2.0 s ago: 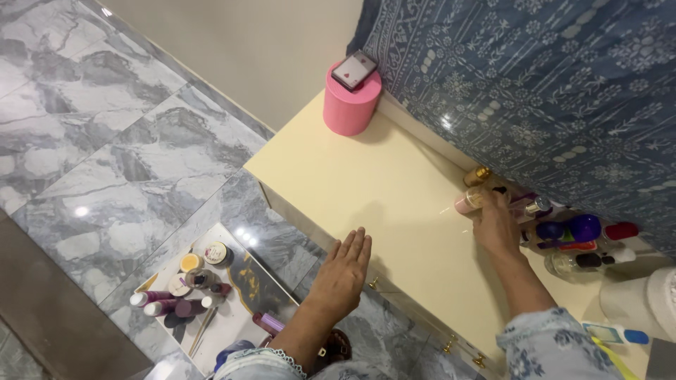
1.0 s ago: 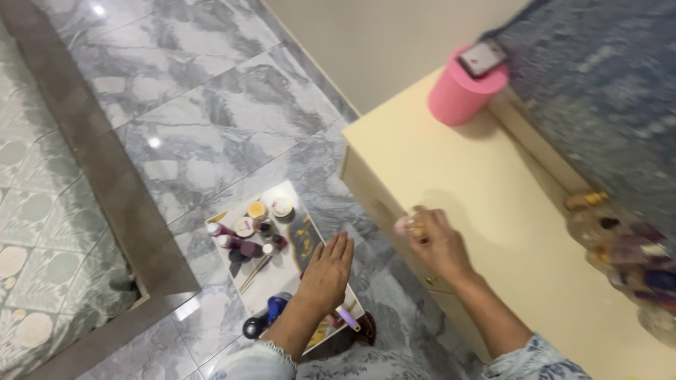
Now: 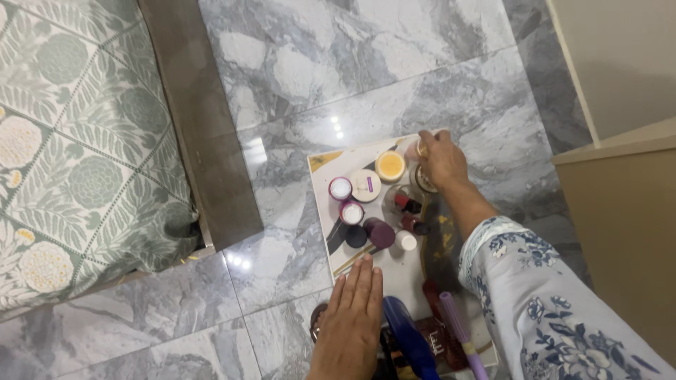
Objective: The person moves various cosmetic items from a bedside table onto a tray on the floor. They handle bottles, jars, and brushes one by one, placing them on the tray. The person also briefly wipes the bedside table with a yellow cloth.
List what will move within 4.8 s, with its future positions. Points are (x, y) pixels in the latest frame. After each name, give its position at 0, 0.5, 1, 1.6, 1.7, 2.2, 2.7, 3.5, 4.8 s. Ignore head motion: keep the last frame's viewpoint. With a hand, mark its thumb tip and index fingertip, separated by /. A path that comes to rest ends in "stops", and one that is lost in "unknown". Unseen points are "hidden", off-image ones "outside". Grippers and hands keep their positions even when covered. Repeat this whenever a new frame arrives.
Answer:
small pink perfume bottle with gold cap: (418, 151) (419, 178) stops
round clear perfume bottle with dark cap: hidden hidden hidden outside outside outside (669, 350) (429, 229) (435, 252)
left hand: (369, 318)/(372, 269) (381, 320)/(388, 270) (565, 358)/(610, 311) outside outside outside outside/(518, 355) (389, 293)/(399, 252) (623, 361)/outside
right hand: (422, 159)/(422, 135) (436, 179)/(445, 141) (602, 339)/(623, 294) outside outside outside (636, 368)/(675, 316) (430, 247)/(436, 208) outside

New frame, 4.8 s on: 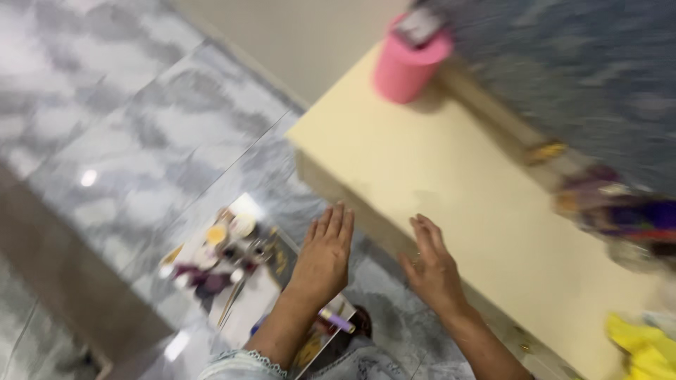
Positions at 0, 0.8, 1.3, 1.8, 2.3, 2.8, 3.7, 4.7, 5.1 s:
tall clear bottle with silver cap: (586, 196) (558, 188) (513, 208) (348, 280) (277, 310) (271, 304) hidden hidden hidden
left hand: (331, 254)/(346, 209) (565, 203)/(571, 157) (527, 209)/(528, 199) (328, 288)/(331, 262) (254, 321)/(255, 310) (252, 314)/(252, 302) (252, 302)/(254, 292) (541, 276)/(584, 247) (576, 272)/(631, 244)
right hand: (400, 256)/(413, 218) (553, 226)/(568, 203) (514, 208)/(516, 195) (344, 275)/(328, 260) (270, 313)/(252, 302) (262, 312)/(251, 299) (280, 299)/(276, 286) (575, 295)/(593, 262) (617, 298)/(640, 269)

